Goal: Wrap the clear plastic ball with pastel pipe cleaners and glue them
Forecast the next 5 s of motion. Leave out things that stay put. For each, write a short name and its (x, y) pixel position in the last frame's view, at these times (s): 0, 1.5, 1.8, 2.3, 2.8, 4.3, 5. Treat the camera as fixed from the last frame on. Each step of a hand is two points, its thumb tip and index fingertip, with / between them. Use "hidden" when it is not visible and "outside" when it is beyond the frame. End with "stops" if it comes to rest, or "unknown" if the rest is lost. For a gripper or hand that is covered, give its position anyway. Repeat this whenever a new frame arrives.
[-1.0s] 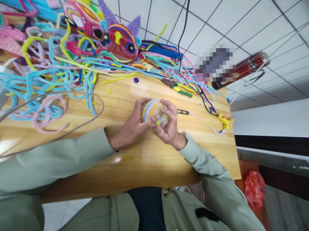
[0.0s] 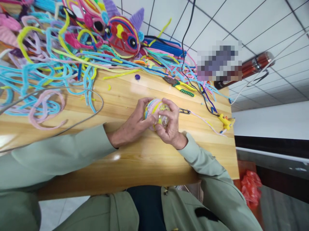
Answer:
left hand: (159, 113)/(154, 102) (156, 105)/(151, 99) (155, 100)/(151, 99) (157, 104)/(151, 100) (155, 102)/(155, 100) (152, 97)/(156, 104) unknown
right hand: (154, 127)/(157, 112) (168, 125)/(164, 101) (159, 123)/(166, 95) (158, 122)/(163, 96) (152, 126)/(165, 96) (161, 122)/(160, 95) (156, 156)/(183, 117)

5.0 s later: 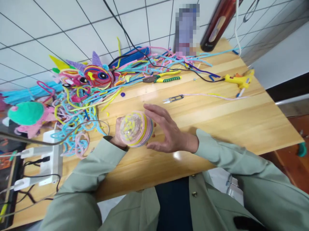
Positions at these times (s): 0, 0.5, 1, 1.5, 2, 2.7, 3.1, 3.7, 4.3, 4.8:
clear plastic ball wrapped in pastel pipe cleaners: (143, 120) (147, 124) (148, 127) (151, 129) (151, 135) (149, 136) (149, 135) (137, 127) (133, 124) (145, 134)
right hand: (146, 152)/(143, 113) (158, 146)/(162, 115) (157, 145)/(157, 118) (158, 142)/(156, 115) (159, 150)/(154, 117) (162, 152)/(153, 116) (160, 134)/(154, 115) (181, 90)/(181, 87) (167, 96)/(165, 90) (241, 83)/(240, 79)

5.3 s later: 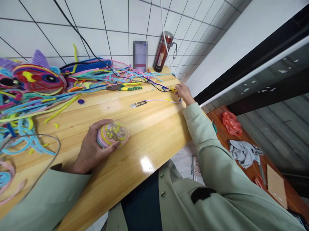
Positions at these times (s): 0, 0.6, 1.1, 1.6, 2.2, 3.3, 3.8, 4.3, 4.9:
clear plastic ball wrapped in pastel pipe cleaners: (113, 135) (113, 135) (100, 132) (88, 133) (112, 138) (111, 135) stops
yellow hot glue gun: (176, 90) (185, 83) (170, 69) (152, 90) (136, 106) (134, 114) stops
left hand: (118, 139)/(109, 122) (117, 139)/(109, 122) (80, 122)/(104, 120) (71, 117)/(104, 120) (121, 151)/(111, 133) (121, 149)/(112, 130) (121, 146)/(109, 125) (120, 144)/(111, 129) (120, 145)/(110, 127)
right hand: (175, 86)/(173, 88) (179, 86)/(178, 88) (163, 81)/(171, 80) (142, 97)/(145, 100) (138, 118)/(139, 118) (135, 123)/(134, 125) stops

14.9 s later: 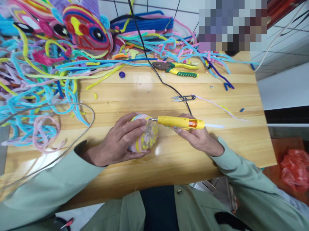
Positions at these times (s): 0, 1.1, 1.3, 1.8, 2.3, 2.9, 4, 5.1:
clear plastic ball wrapped in pastel pipe cleaners: (143, 133) (141, 135) (142, 134) (130, 124) (126, 116) (126, 127) (132, 135) (153, 148)
yellow hot glue gun: (181, 123) (253, 91) (257, 92) (261, 88) (250, 110) (215, 136) (260, 104) (259, 106)
left hand: (149, 148)/(148, 130) (147, 141)/(144, 126) (147, 142)/(145, 126) (114, 122)/(130, 109) (108, 99)/(131, 102) (112, 114)/(132, 113) (119, 127)/(131, 124) (155, 161)/(156, 150)
right hand: (174, 129)/(172, 129) (252, 81)/(256, 80) (252, 82)/(259, 83) (248, 93)/(249, 93) (226, 102)/(224, 95) (185, 119)/(185, 116) (239, 93)/(250, 93) (169, 144)/(161, 137)

